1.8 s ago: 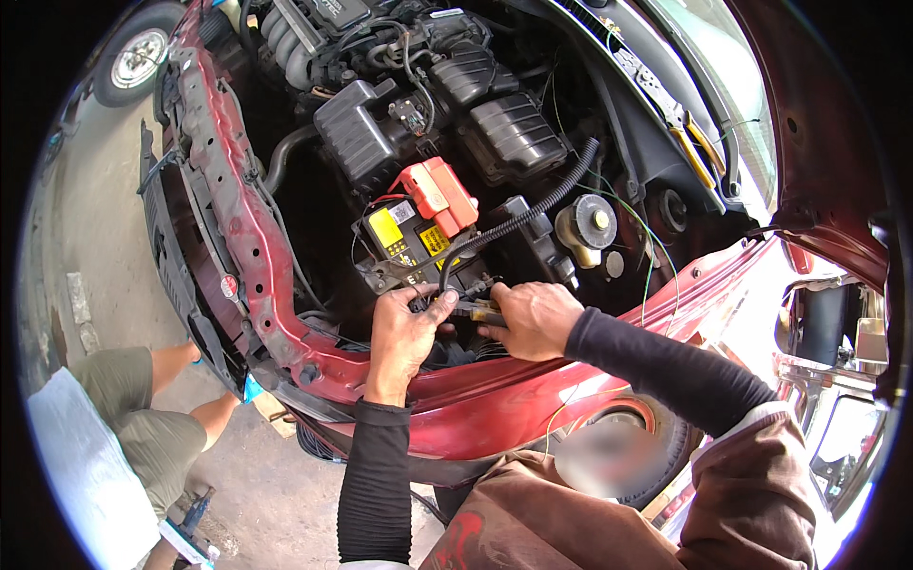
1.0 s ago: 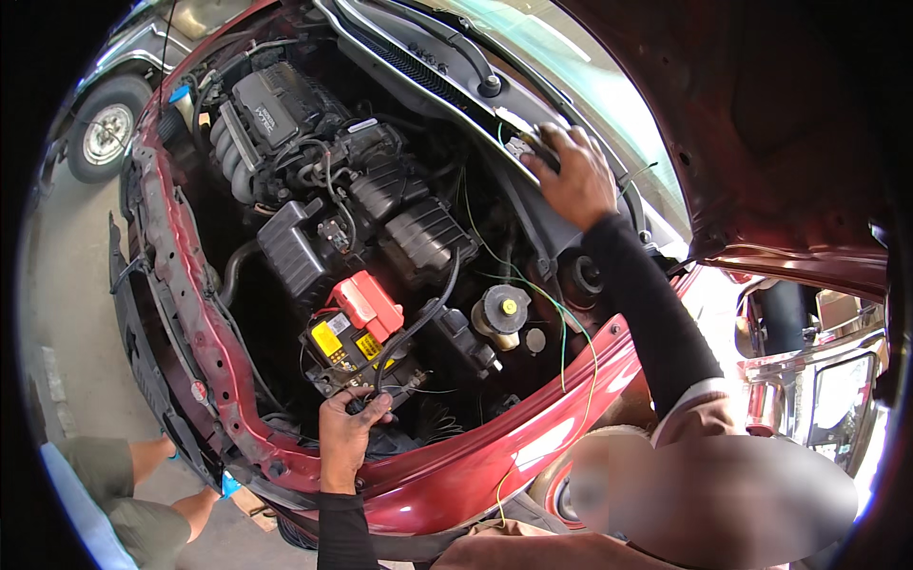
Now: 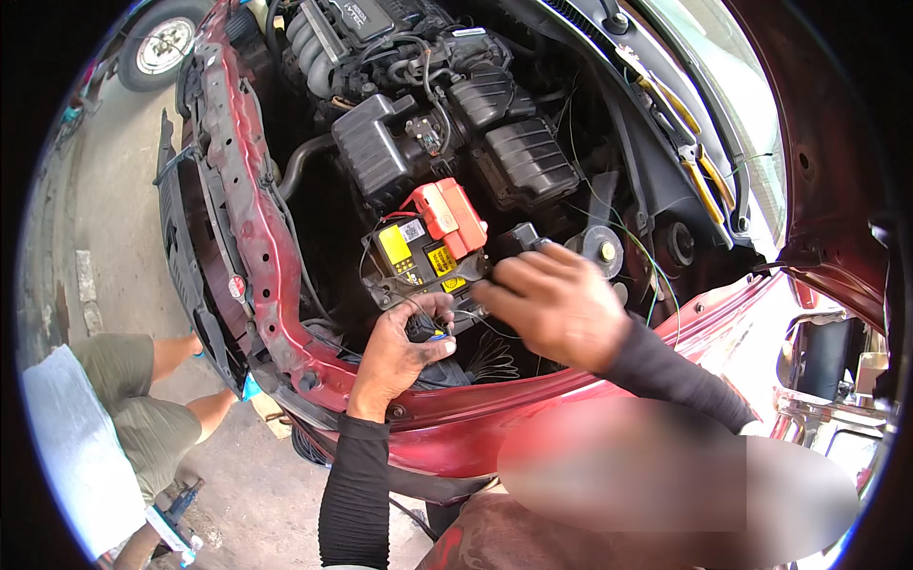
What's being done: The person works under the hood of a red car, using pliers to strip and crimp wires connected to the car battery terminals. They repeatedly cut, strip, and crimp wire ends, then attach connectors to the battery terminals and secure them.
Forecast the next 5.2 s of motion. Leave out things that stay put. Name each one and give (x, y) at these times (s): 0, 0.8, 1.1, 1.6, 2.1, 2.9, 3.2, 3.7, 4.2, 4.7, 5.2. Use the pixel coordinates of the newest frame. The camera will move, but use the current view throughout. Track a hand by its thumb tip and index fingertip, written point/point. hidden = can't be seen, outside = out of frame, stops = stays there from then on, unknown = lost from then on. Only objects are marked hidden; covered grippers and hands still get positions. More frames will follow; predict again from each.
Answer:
black relay with wires: (422, 328) (440, 310) (457, 332) (477, 321) (487, 325) hidden hidden hidden hidden hidden hidden
left hand: (459, 344)/(450, 308) (462, 336)/(447, 278) (477, 339)/(462, 274) (481, 332)/(478, 318) (475, 346)/(479, 310) (380, 353)/(374, 349) (386, 358)/(385, 346) (399, 354)/(397, 345) (409, 357)/(406, 347) (403, 353)/(401, 344) (401, 348)/(397, 340)
right hand: (507, 317)/(490, 295) (603, 469)/(596, 451) (472, 342)/(440, 308) (500, 332)/(484, 310) (503, 343)/(489, 323) (483, 366)/(472, 349) (472, 374)/(485, 367) (464, 386)/(460, 379) (471, 384)/(469, 380) (490, 389)/(491, 381) (523, 354)/(498, 319)

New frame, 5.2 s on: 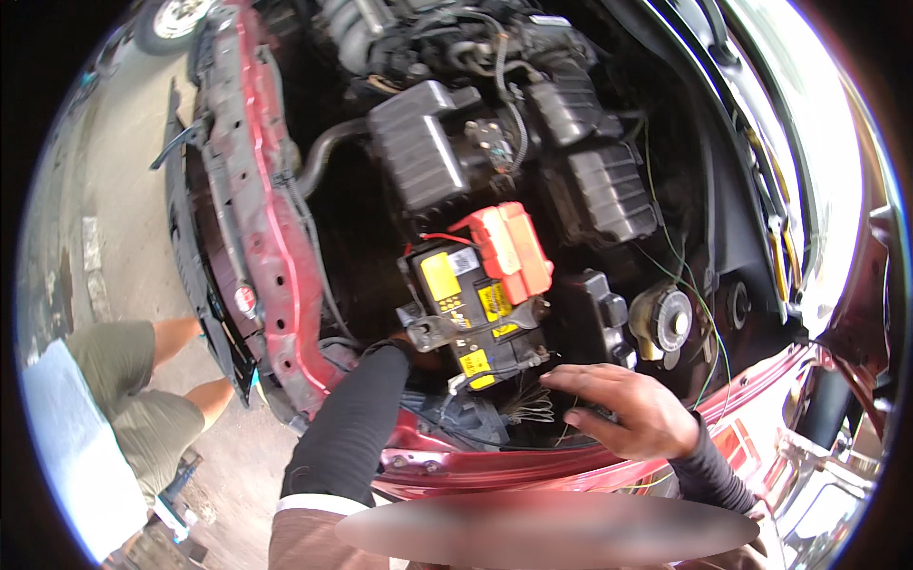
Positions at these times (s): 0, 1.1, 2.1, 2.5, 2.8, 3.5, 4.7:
left hand: (424, 363)/(420, 352) (390, 349)/(385, 340) (386, 354)/(381, 346) (384, 354)/(379, 348) (382, 351)/(377, 345) (361, 334)/(357, 334) (409, 390)/(422, 376)
right hand: (574, 421)/(553, 380) (659, 405)/(654, 381) (668, 408)/(670, 377) (668, 409)/(674, 377) (667, 410)/(675, 376) (643, 402)/(638, 378) (445, 363)/(435, 361)

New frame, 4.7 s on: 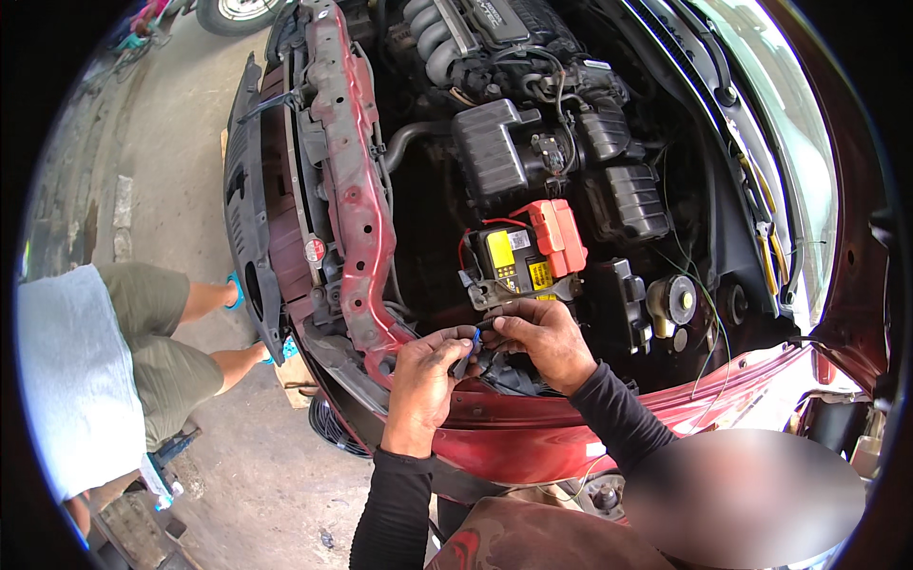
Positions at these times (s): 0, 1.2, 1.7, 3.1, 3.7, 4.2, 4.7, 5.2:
yellow-handled pliers: (755, 178) (755, 178) (755, 178) (755, 178) (755, 178) (755, 178) (750, 170) (775, 220)
black relay with wires: (465, 353) (483, 324) (472, 314) (436, 295) (484, 298) (524, 315) (516, 322) (515, 321)
red wire with fuse holder: (495, 221) (495, 221) (495, 221) (433, 258) (488, 232) (493, 231) (489, 235) (480, 236)
left hand: (464, 339)/(474, 331) (488, 318)/(483, 304) (486, 306)/(479, 297) (431, 283)/(409, 249) (460, 274)/(459, 253) (508, 281)/(505, 270) (526, 302)/(520, 290) (492, 289)/(488, 280)
right hand: (498, 319)/(486, 320) (504, 310)/(509, 309) (471, 279)/(497, 275) (438, 257)/(426, 252) (498, 264)/(484, 244) (557, 250)/(557, 251) (749, 189)/(760, 188) (766, 229)/(751, 226)

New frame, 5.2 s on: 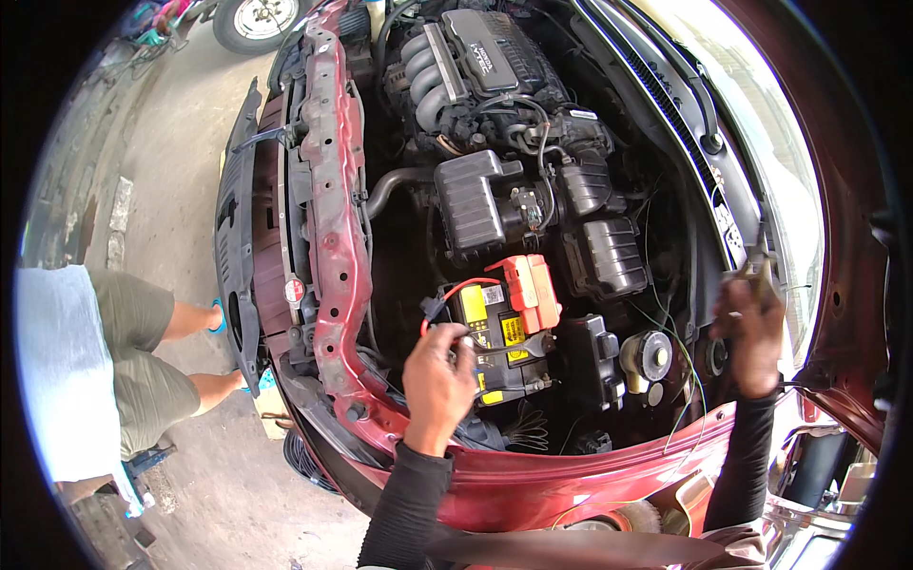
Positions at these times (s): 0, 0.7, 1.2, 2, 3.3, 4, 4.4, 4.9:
yellow-handled pliers: (756, 271) (512, 355) (517, 360) (515, 367) (529, 369) (539, 359) (547, 346) (544, 347)
black relay with wires: (485, 375) (485, 374) (491, 385) (495, 397) (511, 380) (472, 334) (447, 305) (441, 290)
red wire with fuse holder: (456, 288) (460, 285) (464, 283) (464, 285) (466, 296) (475, 294) (481, 292) (479, 300)
left hand: (464, 342)/(461, 333) (467, 336)/(465, 328) (472, 337)/(469, 330) (481, 347)/(477, 340) (512, 348)/(491, 346) (505, 338)/(502, 323) (509, 330)/(508, 320) (506, 327)/(505, 329)
right hand: (746, 281)/(731, 278) (519, 381)/(531, 364) (520, 387)/(533, 368) (515, 399)/(528, 381) (525, 393)/(538, 390) (534, 385)/(549, 375) (547, 374)/(560, 350) (539, 377)/(553, 369)

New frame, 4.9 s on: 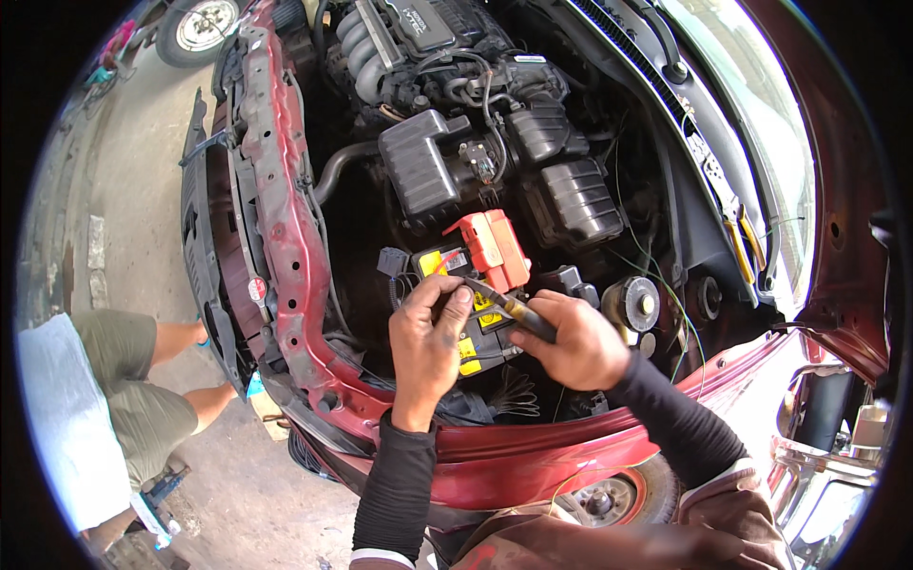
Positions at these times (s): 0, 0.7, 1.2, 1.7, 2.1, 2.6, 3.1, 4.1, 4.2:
yellow-handled pliers: (512, 308) (524, 330) (519, 332) (520, 314) (515, 318) (525, 334) (511, 339) (602, 216) (600, 203)
left hand: (468, 292)/(468, 294) (497, 309)/(474, 315) (488, 306)/(479, 305) (468, 308)/(470, 295) (466, 300)/(470, 289) (508, 312)/(478, 320) (499, 311)/(474, 322) (477, 302)/(476, 280) (479, 303)/(477, 280)
right hand: (512, 342)/(528, 331) (521, 362)/(529, 349) (512, 367)/(522, 367) (530, 347)/(535, 314) (515, 350)/(527, 329) (524, 365)/(531, 360) (506, 370)/(515, 364) (590, 262)/(615, 261) (593, 233)/(619, 230)

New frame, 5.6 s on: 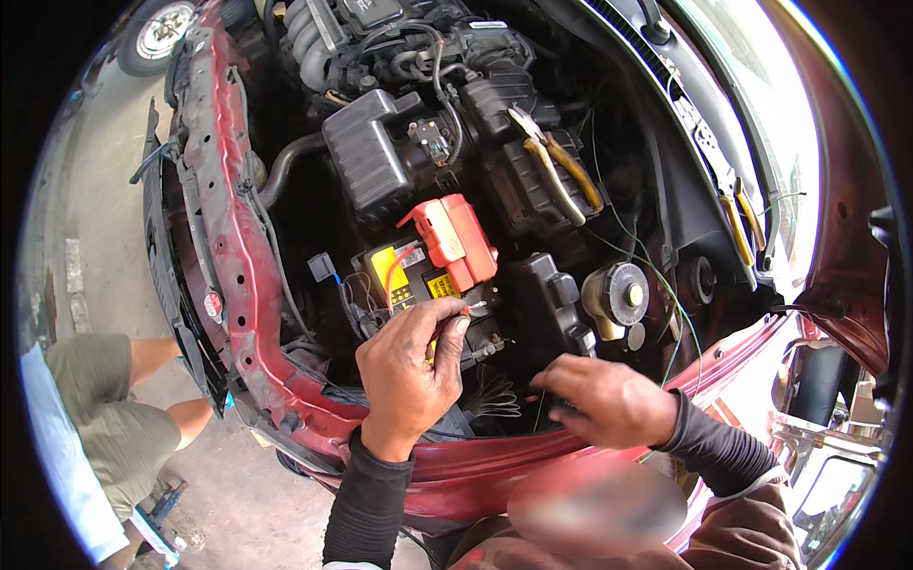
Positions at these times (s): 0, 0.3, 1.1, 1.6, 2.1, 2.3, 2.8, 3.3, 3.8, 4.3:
black relay with wires: (321, 266) (323, 267) (321, 268) (319, 271) (322, 270) (323, 269) (322, 268) (317, 269) (303, 276) (290, 287)
red wire with fuse holder: (391, 271) (393, 271) (393, 273) (400, 277) (406, 286) (409, 274) (405, 278) (403, 287) (381, 288) (353, 296)
left hand: (463, 318)/(456, 308) (469, 331)/(469, 320) (484, 344)/(483, 331) (498, 349)/(486, 342) (487, 357)/(479, 358) (481, 344)/(478, 345) (471, 333)/(461, 329) (497, 362)/(481, 351) (472, 353)/(461, 343) (328, 361)/(320, 346)
right hand: (553, 410)/(541, 391) (503, 332)/(500, 313) (510, 329)/(512, 345) (533, 336)/(521, 324) (518, 379)/(510, 364) (529, 346)/(523, 329) (672, 73)/(659, 58) (690, 53)/(687, 45) (428, 264)/(444, 192) (468, 233)/(451, 180)

